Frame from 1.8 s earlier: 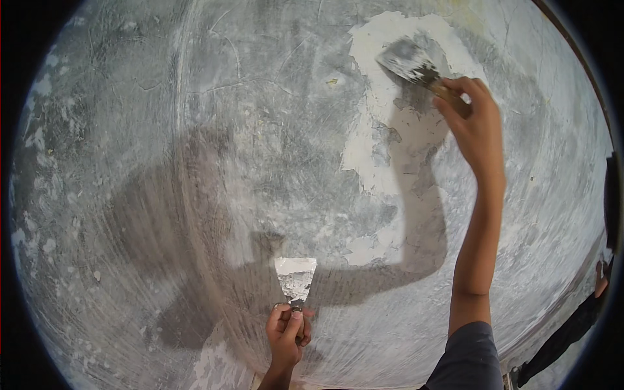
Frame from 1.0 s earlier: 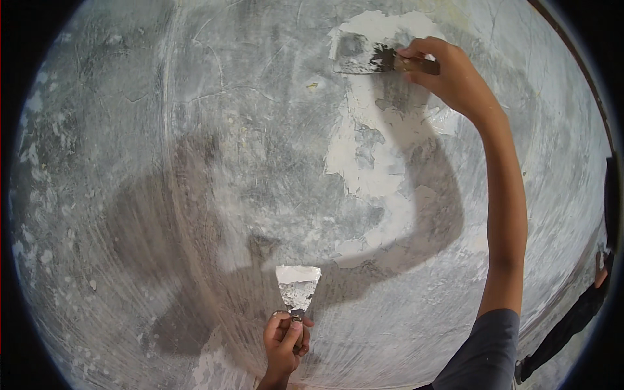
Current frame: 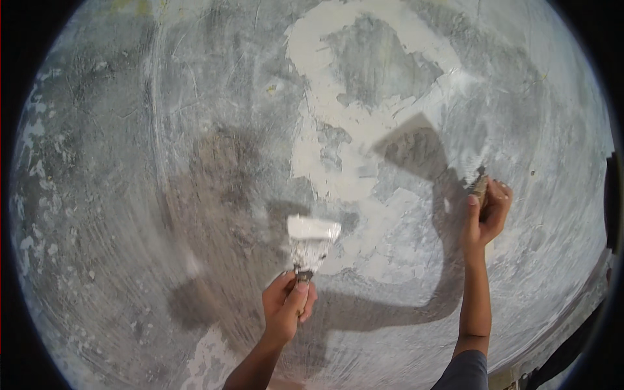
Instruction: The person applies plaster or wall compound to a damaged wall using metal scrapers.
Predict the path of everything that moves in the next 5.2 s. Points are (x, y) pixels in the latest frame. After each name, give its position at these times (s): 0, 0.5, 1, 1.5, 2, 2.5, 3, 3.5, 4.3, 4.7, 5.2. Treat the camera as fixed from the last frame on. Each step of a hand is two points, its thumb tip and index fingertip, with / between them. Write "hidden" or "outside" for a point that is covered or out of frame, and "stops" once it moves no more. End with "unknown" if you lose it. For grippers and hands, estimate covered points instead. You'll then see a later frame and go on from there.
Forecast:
narrow putty knife with wooden handle: (308, 257) (337, 220) (293, 183) (303, 182) (317, 185) (328, 196) (338, 197) (341, 148) (316, 135) (329, 138) (338, 137)
wide putty knife with wooden handle: (478, 175) (416, 191) (449, 65) (424, 16) (419, 14) (420, 13) (423, 11) (383, 87) (458, 28) (440, 18) (456, 23)
left hand: (300, 283)/(307, 284) (333, 248)/(343, 244) (290, 212)/(308, 203) (298, 210)/(318, 203) (309, 214)/(330, 208) (316, 223)/(336, 219) (326, 223)/(347, 218) (336, 172)/(354, 167) (313, 160)/(332, 154) (324, 165)/(342, 159) (331, 166)/(350, 161)
right hand: (469, 194)/(483, 179) (436, 211)/(446, 188) (473, 107)/(479, 87) (444, 46)/(453, 39) (446, 42)/(454, 33) (450, 34)/(459, 31) (457, 23)/(467, 26) (433, 115)/(433, 88) (473, 46)/(479, 38) (460, 31)/(468, 33) (451, 18)/(462, 20)

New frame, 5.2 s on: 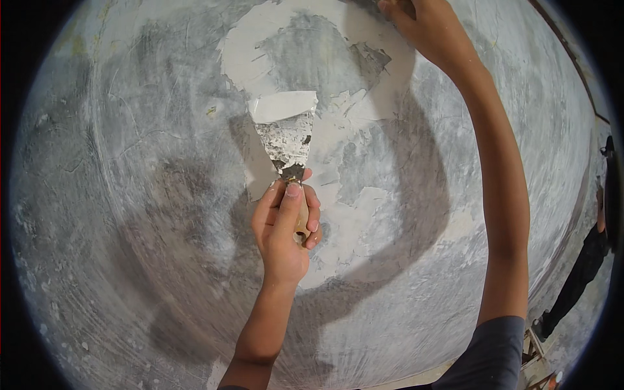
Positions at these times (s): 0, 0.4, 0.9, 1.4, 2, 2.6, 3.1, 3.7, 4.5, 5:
narrow putty knife with wooden handle: (289, 151) (277, 160) (295, 160) (284, 164) (282, 174) (279, 176) (284, 179) (292, 184) (276, 207) (293, 304)
wide putty knife with wooden handle: (398, 6) (411, 9) (413, 5) outside (389, 7) (422, 2) (409, 12) outside (447, 24) (422, 269)
left hand: (288, 184)/(306, 173) (276, 190)/(296, 179) (292, 192)/(311, 180) (284, 195)/(303, 184) (279, 203)/(298, 191) (278, 206)/(297, 194) unknown
right hand: (393, 1)/(404, 1) (430, 27)/(437, 18) (419, 9)/(430, 10) outside (429, 30)/(402, 9) (420, 3)/outside (412, 0)/(412, 12) (408, 6)/(412, 16) (473, 42)/(465, 47) (427, 284)/(414, 286)

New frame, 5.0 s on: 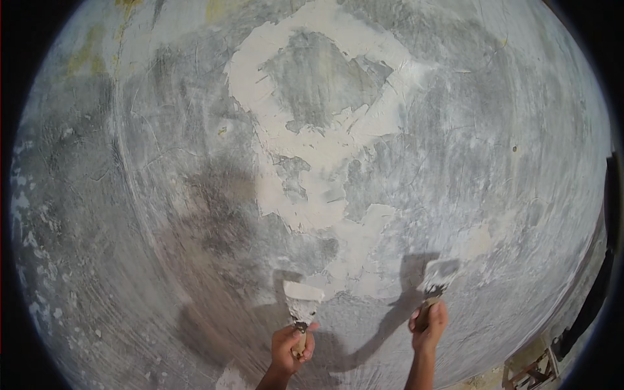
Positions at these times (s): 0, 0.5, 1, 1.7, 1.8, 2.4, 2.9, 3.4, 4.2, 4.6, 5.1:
narrow putty knife with wooden handle: (302, 314) (300, 340) (303, 341) (309, 345) (312, 348) (331, 340) (316, 356) (290, 350) (266, 352) (278, 348) (281, 351)
wide putty knife with wooden handle: (435, 287) (422, 297) (420, 301) (421, 297) (420, 299) (393, 319) (355, 345) (341, 338) (287, 259) (303, 246) (305, 240)
left hand: (292, 329)/(312, 324) (298, 355)/(311, 353) (306, 356)/(314, 354) (308, 361)/(318, 357) (311, 362)/(320, 359) (327, 359)/(336, 354) (315, 372)/(322, 368) (293, 366)/(300, 361) (269, 366)/(277, 361) (277, 363)/(286, 359) (279, 367)/(288, 363)
right hand: (439, 302)/(427, 303) (425, 310)/(410, 310) (424, 312)/(409, 312) (423, 311)/(409, 311) (422, 313)/(408, 312) (397, 332)/(389, 335) (366, 355)/(366, 341) (357, 353)/(357, 338) (304, 289)/(304, 268) (323, 274)/(318, 250) (330, 264)/(320, 240)

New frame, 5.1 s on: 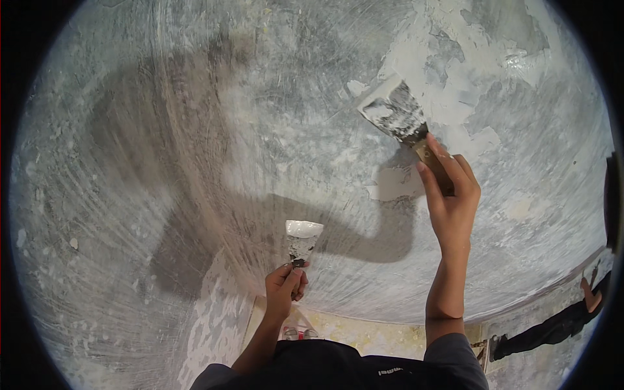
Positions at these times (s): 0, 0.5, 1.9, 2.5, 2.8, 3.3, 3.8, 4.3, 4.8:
narrow putty knife with wooden handle: (301, 251) (268, 245) (211, 183) (224, 188) (221, 189) (253, 211) (293, 238) (289, 240) (262, 231)
wide putty knife with wooden handle: (409, 130) (404, 142) (429, 135) (436, 145) (410, 131) (410, 213) (349, 265) (330, 251) (338, 250)
left hand: (297, 270)/(306, 266) (261, 265)/(272, 261) (196, 204)/(213, 204) (208, 208)/(225, 209) (205, 210)/(223, 210) (235, 233)/(249, 232) (285, 257)/(293, 252) (284, 260)/(288, 256) (246, 251)/(256, 249)
right hand: (426, 167)/(431, 138) (423, 184)/(428, 154) (454, 158)/(454, 164) (463, 170)/(463, 175) (444, 155)/(450, 163) (423, 239)/(412, 246) (359, 284)/(356, 281) (343, 269)/(343, 269) (349, 265)/(348, 264)

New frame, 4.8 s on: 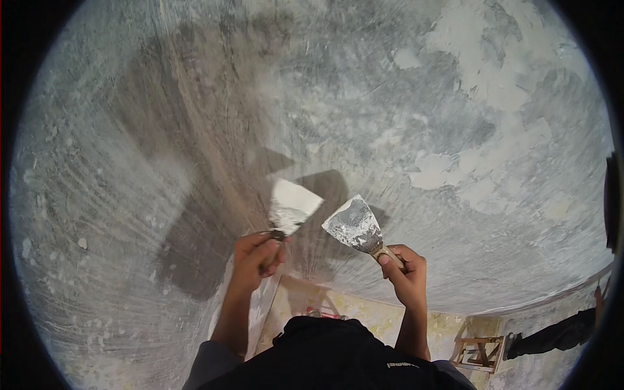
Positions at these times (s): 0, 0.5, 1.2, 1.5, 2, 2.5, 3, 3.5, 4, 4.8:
narrow putty knife with wooden handle: (286, 219) (154, 168) (154, 167) (151, 173) (158, 172) (162, 171) (166, 171) (176, 180) (188, 183) (208, 183)
wide putty knife with wooden handle: (368, 240) (426, 138) (455, 119) (464, 121) (466, 135) (467, 139) (451, 140) (430, 131) (408, 136) (264, 190)
left hand: (268, 241)/(280, 238) (143, 195)/(158, 191) (139, 190)/(158, 185) (140, 195)/(160, 192) (145, 196)/(164, 192) (146, 196)/(165, 191) (152, 199)/(167, 193) (161, 203)/(179, 203) (171, 206)/(186, 206) (193, 207)/(204, 204)
right hand: (379, 257)/(378, 255) (447, 172)/(445, 168) (480, 144)/(478, 149) (485, 152)/(484, 160) (486, 162)/(486, 169) (485, 165)/(483, 170) (466, 165)/(467, 169) (448, 167)/(448, 171) (426, 168)/(434, 169) (291, 217)/(293, 217)

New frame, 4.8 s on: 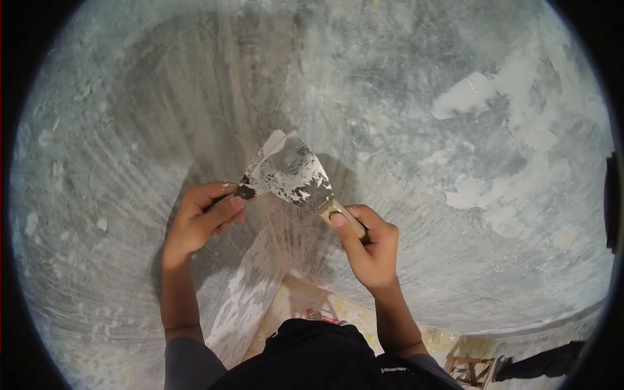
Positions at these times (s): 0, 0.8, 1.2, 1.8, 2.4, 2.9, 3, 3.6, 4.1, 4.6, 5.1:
narrow putty knife with wooden handle: (253, 177) (290, 197) (307, 189) (321, 202) (366, 206) (348, 192) (347, 188) (354, 191) (364, 198) (368, 205) (359, 208)
wide putty knife with wooden handle: (312, 192) (448, 170) (452, 153) (452, 187) (465, 209) (428, 207) (432, 185) (417, 156) (429, 159) (447, 162) (473, 169)
left hand: (235, 200)/(246, 199) (268, 217)/(277, 219) (288, 212)/(299, 211) (312, 226)/(327, 221) (356, 228)/(366, 224) (347, 215)/(355, 214) (343, 211)/(353, 211) (347, 214)/(358, 213) (357, 219)/(367, 218) (362, 227)/(371, 227) (356, 229)/(365, 230)
right hand: (337, 222)/(337, 222) (459, 197)/(458, 206) (468, 185)/(470, 193) (466, 211)/(467, 215) (475, 237)/(469, 236) (442, 230)/(438, 239) (447, 213)/(444, 220) (434, 191)/(438, 190) (443, 190)/(446, 196) (464, 190)/(467, 195) (487, 195)/(486, 201)

